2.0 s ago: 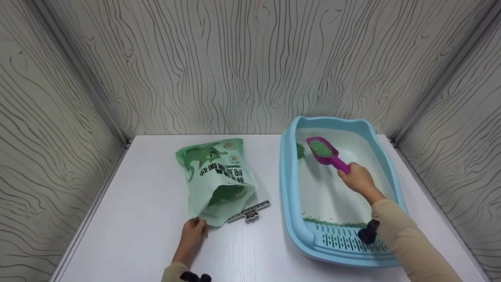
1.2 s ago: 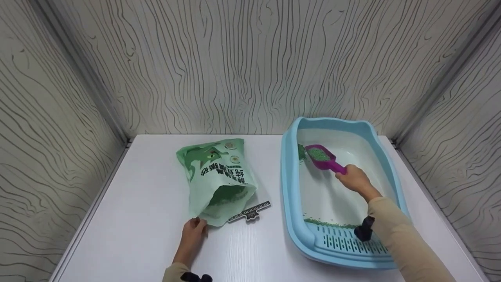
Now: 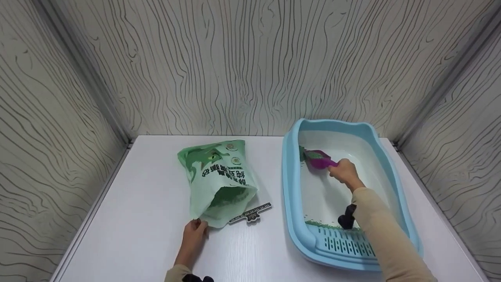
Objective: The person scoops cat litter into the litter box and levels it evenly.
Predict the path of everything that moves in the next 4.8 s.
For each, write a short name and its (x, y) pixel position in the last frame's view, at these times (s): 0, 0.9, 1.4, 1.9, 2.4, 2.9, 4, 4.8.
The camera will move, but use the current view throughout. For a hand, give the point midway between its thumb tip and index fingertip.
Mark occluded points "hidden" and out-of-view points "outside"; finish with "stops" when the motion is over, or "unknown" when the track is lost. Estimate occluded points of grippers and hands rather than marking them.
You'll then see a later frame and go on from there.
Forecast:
magenta plastic scoop: (319, 160) (320, 157) (326, 156) (336, 158) (347, 159) (355, 160) (362, 164) (356, 164)
right hand: (337, 177) (338, 170) (344, 169) (351, 171) (361, 172) (370, 173) (377, 176) (371, 177)

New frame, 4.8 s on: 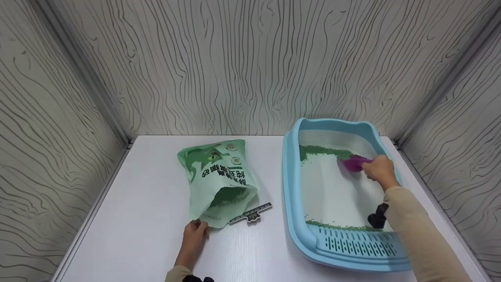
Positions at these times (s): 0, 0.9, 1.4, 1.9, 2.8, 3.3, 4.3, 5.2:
magenta plastic scoop: (356, 164) (343, 161) (333, 160) (324, 158) (340, 153) (354, 157) (343, 152) (327, 152)
right hand: (372, 177) (359, 173) (351, 171) (342, 169) (356, 166) (369, 168) (358, 166) (345, 167)

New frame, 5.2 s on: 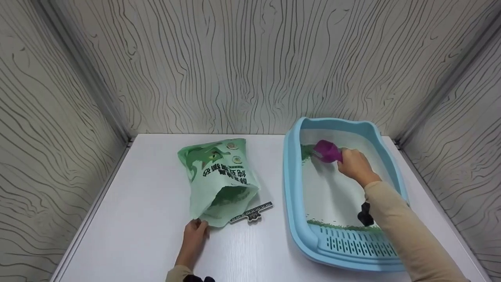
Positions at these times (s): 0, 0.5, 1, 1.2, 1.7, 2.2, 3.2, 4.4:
magenta plastic scoop: (328, 152) (331, 153) (335, 152) (335, 152) (331, 157) (330, 166) (336, 175) (336, 182)
right hand: (346, 167) (352, 169) (359, 173) (359, 174) (357, 179) (357, 186) (366, 200) (367, 211)

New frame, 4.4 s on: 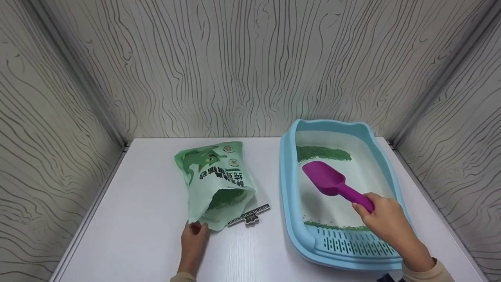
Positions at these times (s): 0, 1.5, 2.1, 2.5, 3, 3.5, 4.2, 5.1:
magenta plastic scoop: (332, 183) (276, 208) (256, 215) (252, 216) (248, 213) (246, 212) (244, 210) (228, 203)
left hand: (210, 228) (209, 214) stops
right hand: (362, 211) (308, 235) (287, 239) (280, 238) (273, 234) (272, 233) (266, 229) (246, 222)

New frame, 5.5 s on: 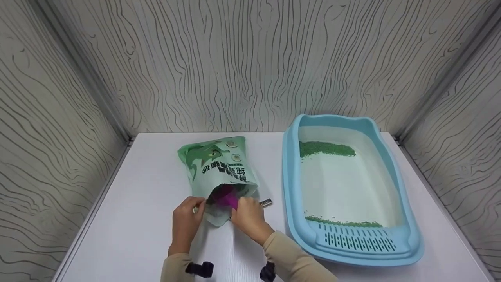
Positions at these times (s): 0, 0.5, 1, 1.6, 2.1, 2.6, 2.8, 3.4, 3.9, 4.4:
magenta plastic scoop: (226, 197) (225, 197) (225, 197) (228, 200) (229, 202) (233, 204) (234, 206) (236, 208) (238, 210) (239, 212)
left hand: (211, 208) (211, 208) (210, 208) (209, 209) (209, 208) (209, 207) (209, 207) (211, 209) (205, 214) (209, 221)
right hand: (243, 217) (241, 219) (242, 220) (244, 227) (246, 228) (250, 230) (253, 234) (258, 239) (262, 242) (265, 246)

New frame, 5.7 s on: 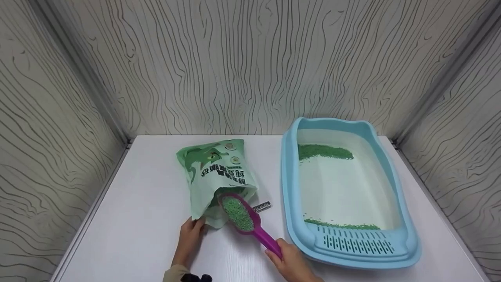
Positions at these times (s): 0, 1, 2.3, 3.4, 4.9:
magenta plastic scoop: (246, 221) (252, 217) (275, 204) (301, 194) (328, 181)
right hand: (274, 258) (281, 256) (305, 245) (329, 237) (354, 223)

